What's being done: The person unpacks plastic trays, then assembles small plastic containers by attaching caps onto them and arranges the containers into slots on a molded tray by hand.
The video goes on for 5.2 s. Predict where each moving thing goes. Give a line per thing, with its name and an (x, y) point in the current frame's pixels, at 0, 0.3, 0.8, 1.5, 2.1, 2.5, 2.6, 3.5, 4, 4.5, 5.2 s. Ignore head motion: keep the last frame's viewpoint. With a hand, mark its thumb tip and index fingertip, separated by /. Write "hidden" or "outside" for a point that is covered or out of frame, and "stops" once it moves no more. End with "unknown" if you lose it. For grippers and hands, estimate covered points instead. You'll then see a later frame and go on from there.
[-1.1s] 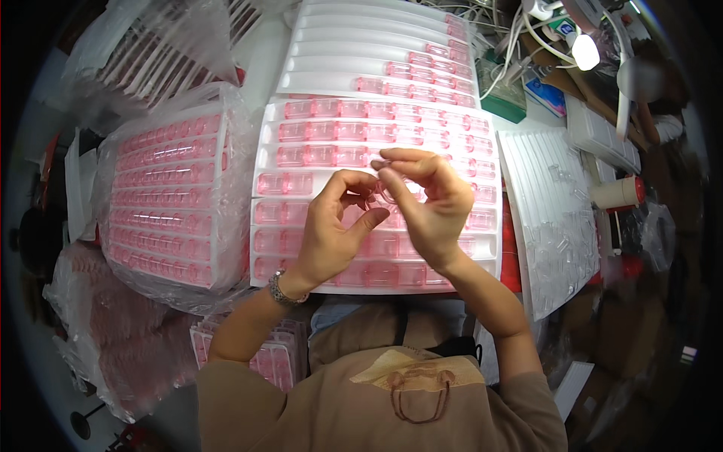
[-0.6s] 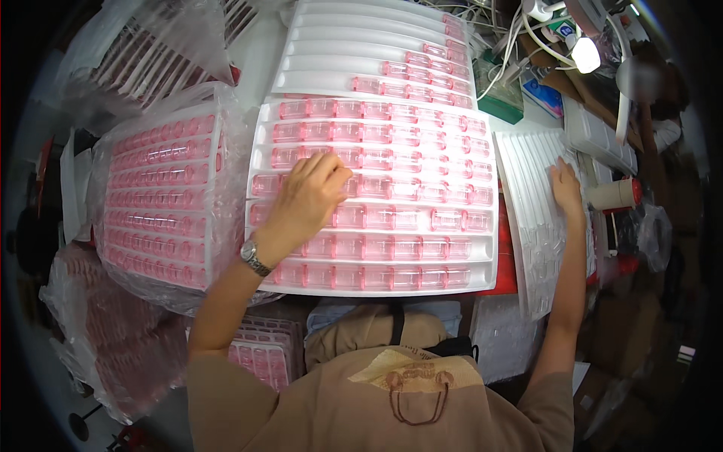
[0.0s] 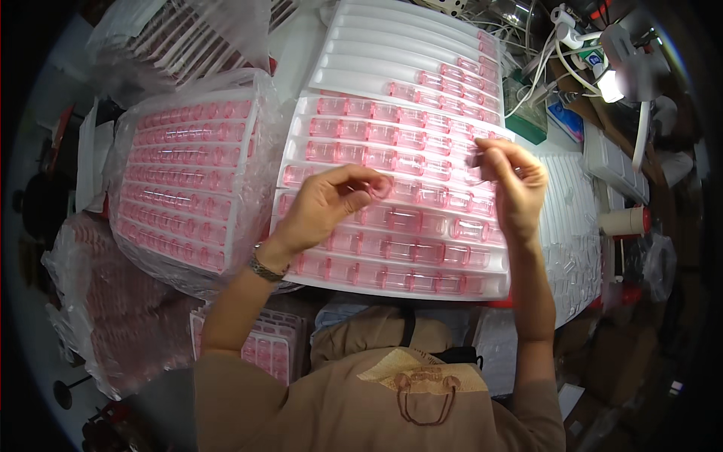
pink plastic container: (378, 188) (367, 210) (349, 180) stops
pink plastic container: (297, 175) (297, 175) (301, 175) (388, 230) (312, 176) stops
pink plastic container: (433, 225) (433, 225) (433, 225) (434, 223) (434, 222) (468, 253) (452, 250) (452, 226) stops
pink plastic container: (403, 219) (403, 219) (403, 219) hidden hidden hidden hidden (400, 217) (410, 195) (421, 201) (415, 233)
clear plastic cap: (474, 159) (374, 208) hidden hidden hidden hidden hidden hidden hidden hidden hidden
clear plastic cap: hidden hidden (446, 193) (396, 233) hidden hidden hidden hidden hidden hidden hidden
clear plastic cap: hidden (560, 183) (560, 183) (560, 183) (568, 190) (495, 248) (473, 252) hidden hidden hidden hidden
clear plastic cap: hidden hidden hidden hidden hidden hidden hidden hidden (569, 153) (439, 196) (429, 235)
left hand: (364, 195)/(367, 172) (363, 215)/(371, 195) (311, 187)/(312, 159) (380, 240)/(383, 212) (418, 221)/(424, 196) (466, 262)/(472, 243) (452, 259)/(458, 237) (398, 230)/(405, 207) (409, 213)/(412, 190) (424, 217)/(424, 190) (412, 248)/(413, 224)
right hand: (502, 151)/(494, 142) (411, 214)/(401, 203) (440, 172)/(435, 184) (422, 212)/(433, 160) (560, 194)/(563, 183) (479, 257)/(486, 229) (500, 273)/(479, 240) (574, 168)/(584, 162) (575, 150)/(569, 145) (447, 181)/(442, 174) (448, 240)/(447, 221)

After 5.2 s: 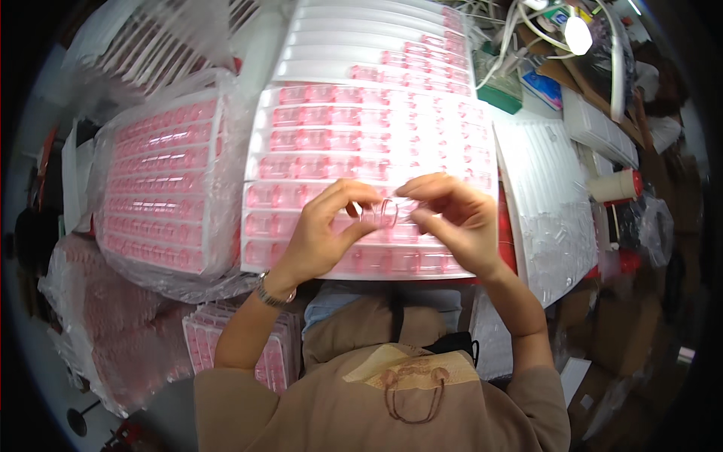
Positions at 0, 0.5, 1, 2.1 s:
pink plastic container: (382, 214) (393, 201) stops
pink plastic container: hidden (357, 200) (363, 217) (361, 202)
left hand: (378, 229)/(376, 203) (358, 214)/(358, 191) (356, 232)/(357, 203) (283, 214)/(286, 189)
right hand: (412, 215)/(408, 195) (544, 134)/(552, 127) (401, 205)/(393, 194) (594, 159)/(593, 154)

